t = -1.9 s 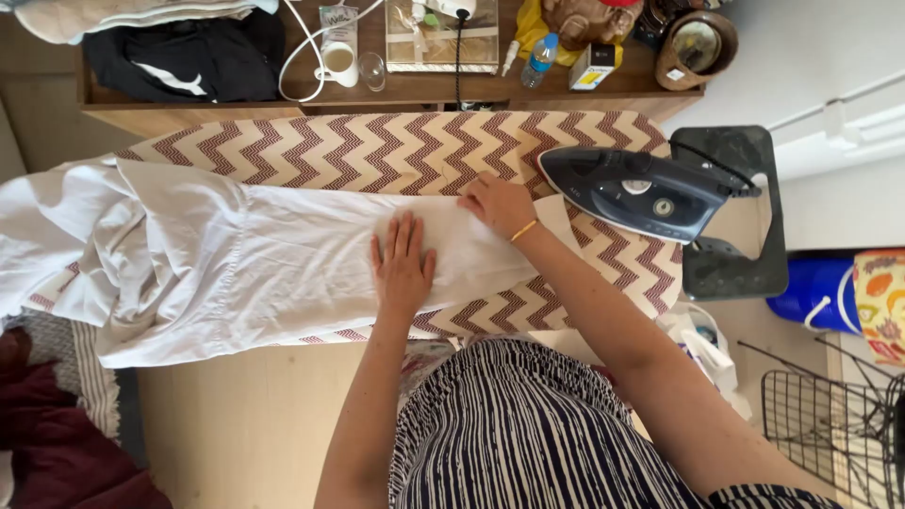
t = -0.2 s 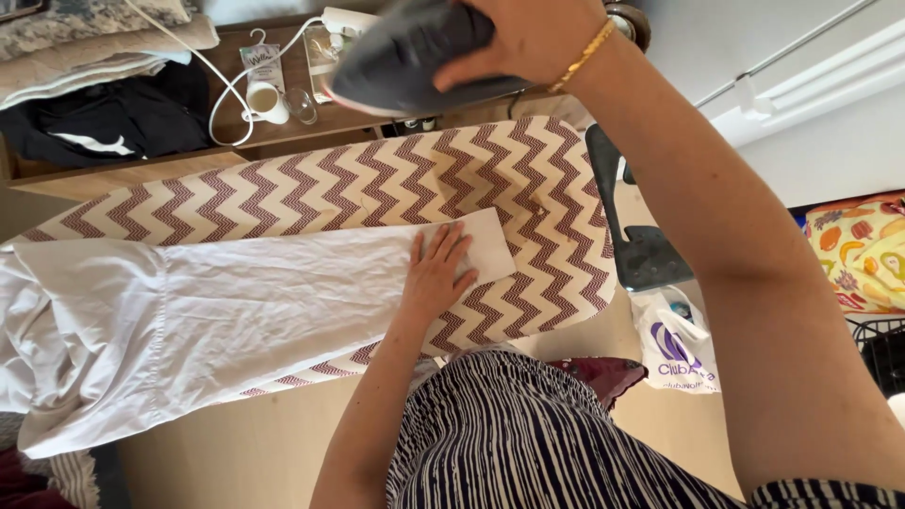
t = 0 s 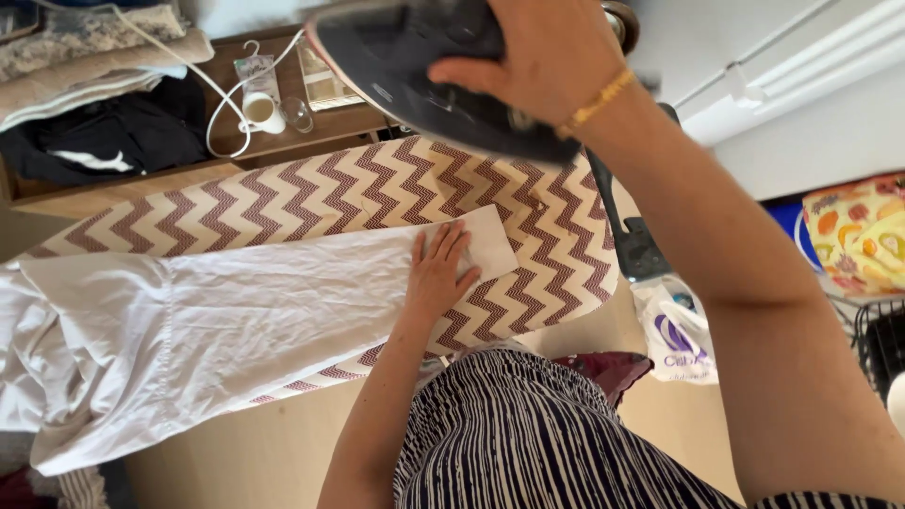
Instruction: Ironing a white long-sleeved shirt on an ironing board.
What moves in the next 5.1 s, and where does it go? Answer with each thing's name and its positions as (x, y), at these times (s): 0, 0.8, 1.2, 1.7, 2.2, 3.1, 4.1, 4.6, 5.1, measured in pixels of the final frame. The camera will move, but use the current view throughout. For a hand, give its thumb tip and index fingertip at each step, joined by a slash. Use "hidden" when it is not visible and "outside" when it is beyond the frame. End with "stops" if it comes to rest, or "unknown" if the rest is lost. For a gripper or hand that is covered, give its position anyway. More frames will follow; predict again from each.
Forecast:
dark blue steam iron: (455, 120) (519, 285) (518, 270) (479, 172) (433, 222) (409, 226) (237, 232) (294, 280) (244, 264)
left hand: (477, 268)/(465, 232) (437, 262)/(444, 240) (391, 253)/(379, 239) (456, 286)/(456, 266) (526, 282)/(507, 244) (325, 276)/(294, 258) (181, 297)/(161, 272) (164, 304)/(152, 281) (157, 311)/(148, 287)

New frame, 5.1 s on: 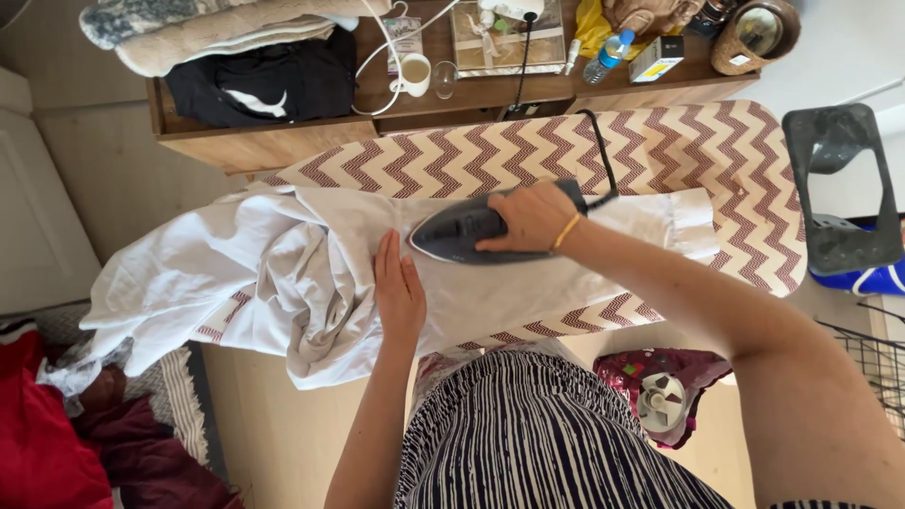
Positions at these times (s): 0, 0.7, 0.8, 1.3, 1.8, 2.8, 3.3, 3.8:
dark blue steam iron: (492, 226) (465, 184) (475, 203) (505, 258) (516, 262) (652, 256) (583, 277) (601, 284)
white long-sleeved shirt: (353, 276) (363, 248) (359, 255) (374, 244) (376, 241) (397, 242) stops
left hand: (407, 259)/(395, 234) (433, 341)/(429, 350) (428, 343)/(430, 344) (436, 353)/(437, 346) (437, 346)/(439, 340) (445, 317)/(443, 326) (441, 317)/(438, 321) (437, 318)/(436, 324)
right hand: (481, 250)/(506, 213) (489, 217)/(467, 176) (495, 235)/(477, 195) (520, 288)/(505, 249) (526, 305)/(510, 270) (648, 264)/(663, 234) (563, 284)/(579, 252) (586, 301)/(597, 264)

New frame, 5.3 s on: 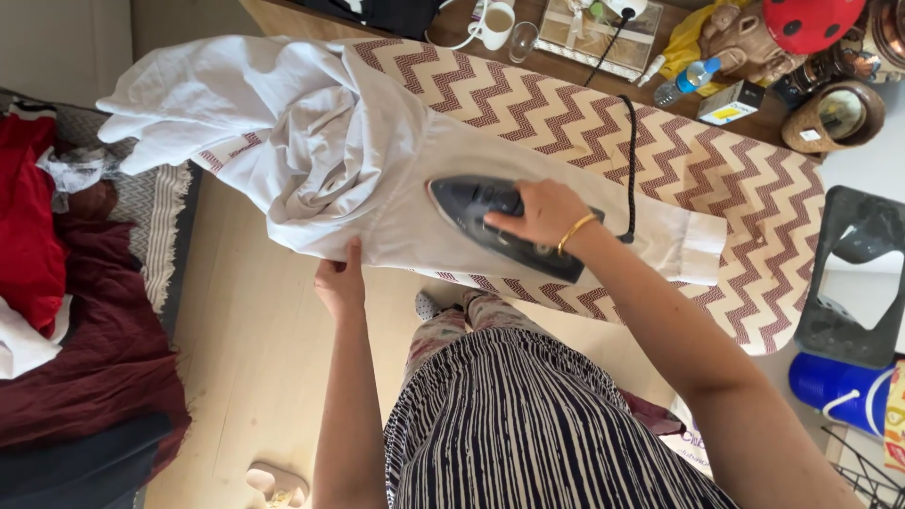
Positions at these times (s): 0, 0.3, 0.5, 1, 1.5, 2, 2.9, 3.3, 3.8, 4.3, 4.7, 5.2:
dark blue steam iron: (509, 222) (514, 276) (534, 301) (657, 282) (641, 278) (539, 247) (643, 308) (581, 296) (649, 310) (634, 277) (624, 237) (711, 247)
white long-sleeved shirt: (371, 170) (369, 168) (366, 173) (346, 165) (334, 169) (312, 169) (342, 156) (343, 159) (346, 164) (344, 167) stops
left hand: (358, 240)/(350, 256) (367, 237)/(360, 247) (347, 228)/(339, 228) (302, 196)/(297, 199) (306, 231)/(305, 230) (324, 239)/(321, 243) (391, 242)/(394, 247) (394, 244)/(398, 250) (391, 245)/(394, 248) (391, 237)/(396, 237) (390, 238)/(397, 239) (398, 242)/(402, 242)
right hand: (487, 225)/(524, 209) (491, 298)/(521, 275) (516, 325)/(549, 305) (642, 293)/(672, 283) (623, 289)/(656, 277) (513, 257)/(545, 234) (626, 323)/(661, 313) (561, 316)/(595, 299) (627, 328)/(660, 315) (620, 290)/(650, 275) (611, 232)/(645, 224) (698, 230)/(730, 229)

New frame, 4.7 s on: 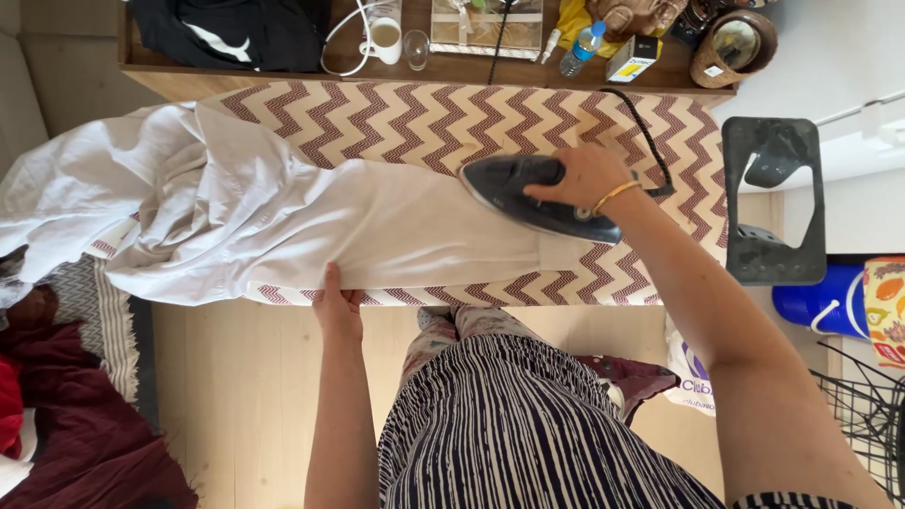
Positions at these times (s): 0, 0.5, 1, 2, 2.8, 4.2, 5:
dark blue steam iron: (544, 195) (631, 179) (641, 174) (577, 154) (334, 194) (678, 166) (678, 166)
white long-sleeved shirt: (262, 212) (262, 218) (268, 217) (287, 224) (276, 231) (303, 223) (214, 308)
left hand: (330, 266)/(340, 265) (339, 268)/(345, 266) (385, 280)/(389, 279) (330, 304)/(336, 305) (292, 322)/(298, 321) (277, 291)/(283, 288) (75, 422)/(98, 376)
right hand: (528, 195)/(563, 177) (612, 167)/(645, 156) (525, 228)/(539, 204) (571, 170)/(603, 136) (350, 212)/(367, 164) (574, 290)/(586, 257) (600, 274)/(595, 262)

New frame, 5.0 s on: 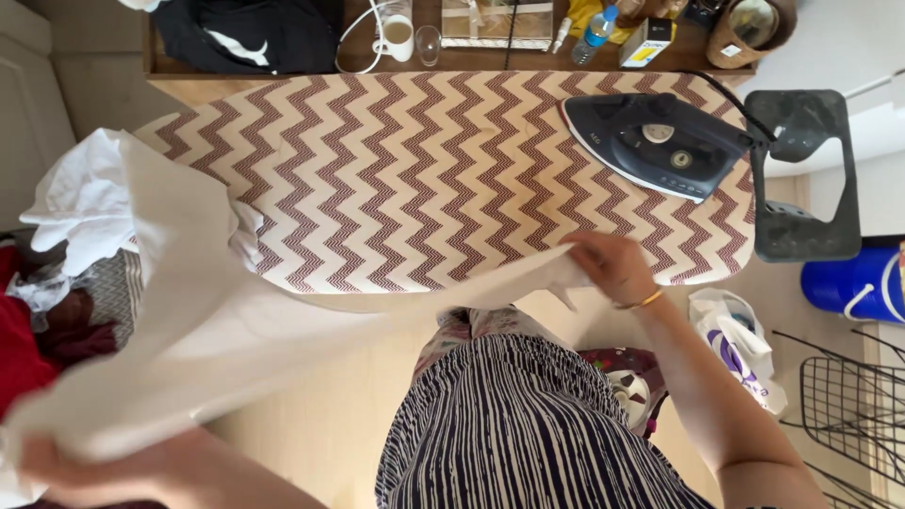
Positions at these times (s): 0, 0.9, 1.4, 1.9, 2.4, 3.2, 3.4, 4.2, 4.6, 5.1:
dark blue steam iron: (656, 141) (656, 141) (636, 142) (548, 46) (548, 236) (511, 222) (490, 210) (410, 199) (406, 200) (402, 200)
white long-sleeved shirt: (191, 304) (287, 210) (292, 204) stops
left hand: (41, 414)/(65, 369) (384, 176)/(366, 150) (551, 299)/(545, 261) (462, 279)/(452, 263) (401, 294)/(387, 274) (394, 237)/(388, 219) (364, 191)/(364, 173) (364, 206)/(359, 204) (345, 128)/(342, 129) (357, 123)/(352, 126)
right hand: (573, 254)/(568, 241) (607, 257)/(625, 239) (638, 147)/(668, 116) (544, 80)/(565, 17) (537, 251)/(546, 214) (491, 236)/(509, 210) (477, 228)/(499, 204) (438, 226)/(473, 214) (427, 231)/(459, 220) (414, 233)/(446, 218)

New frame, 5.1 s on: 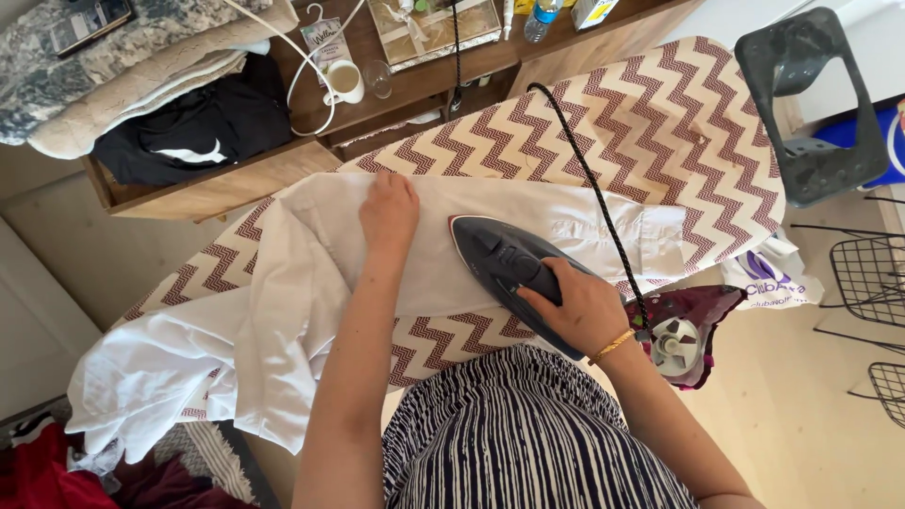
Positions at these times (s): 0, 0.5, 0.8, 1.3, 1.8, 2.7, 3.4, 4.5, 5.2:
dark blue steam iron: (523, 276) (492, 256) (470, 214) (418, 220) (622, 172) (769, 139) (769, 139) hidden hidden
white long-sleeved shirt: (318, 290) (320, 290) (321, 287) (326, 286) (363, 282) (409, 305) (362, 391) outside outside
left hand: (404, 182)/(399, 185) (297, 171)/(272, 150) (315, 177)/(312, 177) (319, 177)/(314, 176) (352, 206)/(344, 202) (539, 311)/(533, 300) (431, 473)/(412, 456) outside outside
right hand: (524, 293)/(547, 264) (494, 270)/(511, 232) (477, 229)/(492, 188) (415, 243)/(428, 205) (612, 193)/(622, 151) (508, 281)/(500, 293) outside outside outside

